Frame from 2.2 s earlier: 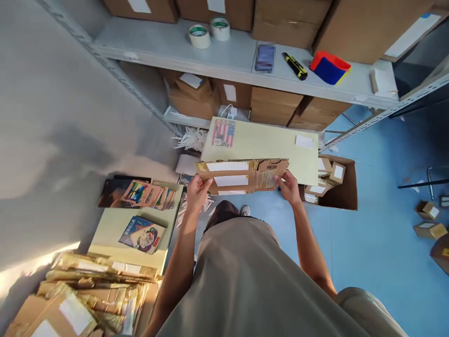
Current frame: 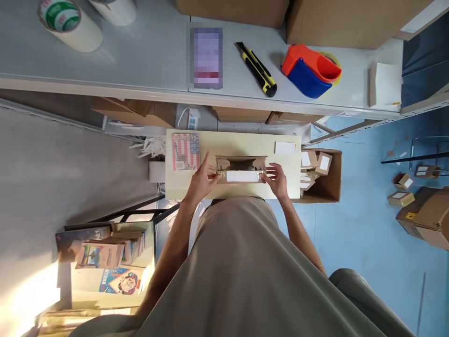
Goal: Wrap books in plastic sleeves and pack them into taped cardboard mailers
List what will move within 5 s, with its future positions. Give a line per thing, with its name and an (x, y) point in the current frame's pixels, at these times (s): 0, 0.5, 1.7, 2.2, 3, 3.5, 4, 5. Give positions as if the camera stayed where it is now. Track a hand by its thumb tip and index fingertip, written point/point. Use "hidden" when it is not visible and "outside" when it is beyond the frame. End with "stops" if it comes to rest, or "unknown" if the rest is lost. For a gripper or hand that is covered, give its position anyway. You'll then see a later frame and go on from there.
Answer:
orange and blue tape dispenser: (311, 71) (311, 71) (308, 71) (302, 80) (244, 168) (238, 181) (253, 183) (235, 170)
left hand: (220, 175)/(213, 156) (222, 173)/(222, 168) (261, 117)/(263, 110) (280, 122)/(283, 115) (218, 173)/(224, 166) (208, 171)/(213, 174) (200, 169)/(205, 173) (222, 170)/(218, 169)
right hand: (260, 173)/(266, 162) (262, 170)/(261, 167) (298, 100)/(304, 80) (303, 94)/(309, 86) (234, 183)/(240, 174) (224, 197)/(240, 189) (229, 192)/(253, 190) (206, 180)/(234, 180)

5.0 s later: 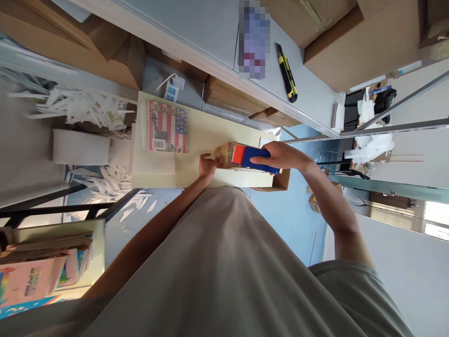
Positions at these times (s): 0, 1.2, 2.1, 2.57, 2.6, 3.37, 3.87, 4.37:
small cardboard mailer box: (230, 155) (242, 164) (240, 167) (242, 168) (242, 168) (242, 164) (244, 160) (276, 165)
orange and blue tape dispenser: (253, 157) (265, 167) (265, 170) (285, 172) (284, 172) (262, 164) (263, 167) (312, 102)
left hand: (221, 156)/(213, 155) (229, 170)/(232, 150) (225, 162)/(223, 163) (224, 163)/(223, 164) (224, 163)/(222, 164) (225, 160)/(222, 162) (225, 155)/(216, 150) (316, 133)/(327, 118)
right hand: (246, 162)/(266, 165) (261, 171)/(272, 172) (266, 172)/(273, 173) (287, 174)/(294, 174) (285, 174)/(292, 174) (268, 168)/(269, 165) (267, 169)/(269, 170) (312, 119)/(313, 110)

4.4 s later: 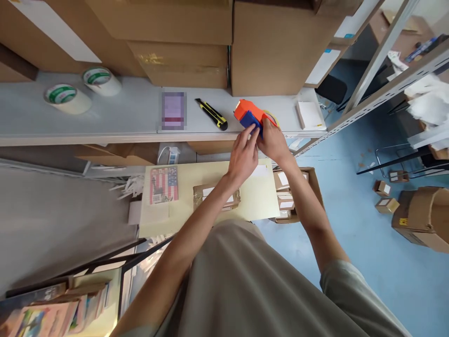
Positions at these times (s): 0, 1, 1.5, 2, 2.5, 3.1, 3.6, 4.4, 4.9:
small cardboard mailer box: (213, 197) (217, 194) (214, 184) (215, 190) (214, 186) (215, 191) (208, 191) (200, 189) (200, 189)
left hand: (256, 145)/(261, 126) (200, 196)/(201, 206) (201, 208)/(202, 205) (198, 194)/(199, 186) (198, 192)/(193, 192) (193, 199)/(191, 199) (190, 200)/(189, 194) (158, 196)/(154, 190) (157, 196)/(155, 194)
right hand: (253, 133)/(257, 123) (238, 188)/(236, 191) (238, 199)/(237, 198) (238, 187)/(239, 183) (234, 189)/(239, 188) (239, 190)/(238, 193) (231, 198)/(227, 195) (183, 189)/(187, 187) unknown

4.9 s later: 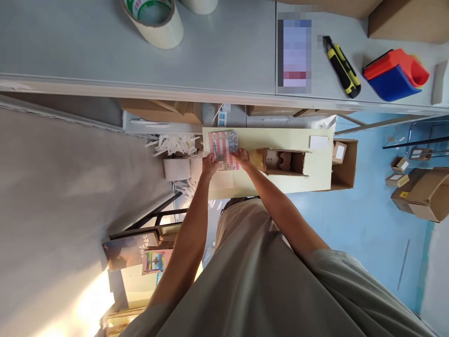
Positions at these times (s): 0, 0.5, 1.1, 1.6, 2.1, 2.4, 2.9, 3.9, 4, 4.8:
small cardboard mailer box: (284, 162) (284, 162) (285, 169) (282, 166) (281, 161) (283, 162) (283, 161) (279, 159) (279, 159) (275, 158)
flag-cover book in plastic sleeve: (224, 150) (223, 152) (296, 146) (289, 158) (283, 159) (285, 158) (281, 158) stops
left hand: (220, 160)/(217, 158) (210, 152)/(211, 156) (283, 153)/(277, 154) (283, 158)/(286, 157) (278, 160)/(281, 161) (280, 162)/(283, 155) (271, 167)/(266, 154) (263, 158)/(264, 158) (261, 158)/(263, 157) (370, 112)/(384, 104)

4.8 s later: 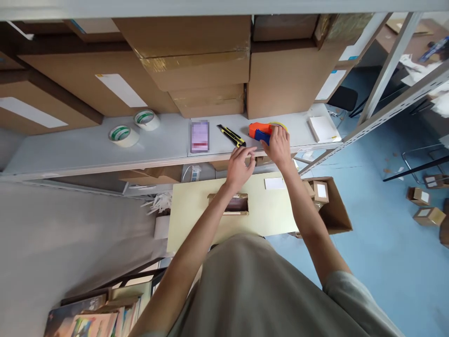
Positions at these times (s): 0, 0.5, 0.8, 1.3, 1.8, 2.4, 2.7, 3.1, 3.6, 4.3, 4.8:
small cardboard mailer box: (233, 204) (233, 204) (233, 204) (233, 204) (233, 204) (233, 204) (233, 204) (233, 204) (201, 211) (216, 210) (226, 206)
orange and blue tape dispenser: (266, 133) (256, 172) (238, 198) (222, 222) (213, 226) (217, 208) (210, 205) (209, 206) (209, 207) (248, 203) (250, 205)
left hand: (251, 157)/(257, 151) (246, 191)/(245, 187) (232, 213)/(231, 212) (201, 210)/(211, 212) (197, 215)/(204, 218) (201, 203)/(204, 205) (208, 203)/(211, 204) (216, 203)/(217, 201) (225, 213)/(221, 199) (217, 212)/(221, 203) (217, 208)/(219, 207)
right hand: (262, 138)/(267, 129) (251, 179)/(256, 174) (231, 207)/(236, 202) (214, 232)/(223, 223) (202, 231)/(218, 231) (200, 214)/(221, 218) (194, 210)/(211, 215) (193, 209)/(210, 215) (193, 213)/(210, 210) (233, 210)/(248, 208) (244, 209)/(251, 204)

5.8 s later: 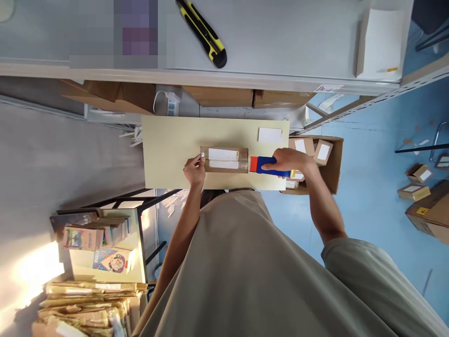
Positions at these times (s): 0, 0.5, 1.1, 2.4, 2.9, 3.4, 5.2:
small cardboard mailer box: (224, 159) (225, 160) (227, 162) (228, 162) (228, 162) (220, 150) (203, 147)
orange and blue tape dispenser: (270, 166) (261, 161) (262, 168) (280, 25) stops
left hand: (202, 157)/(203, 154) (203, 160)/(204, 155) (205, 169)/(203, 158) (205, 161)/(206, 162) unknown
right hand: (259, 172)/(278, 174) (259, 165)/(265, 162) (257, 170)/(263, 171) (247, 164)/(249, 162) (250, 166)/(251, 160) (243, 153)/(244, 149) (278, 139)/(278, 137)

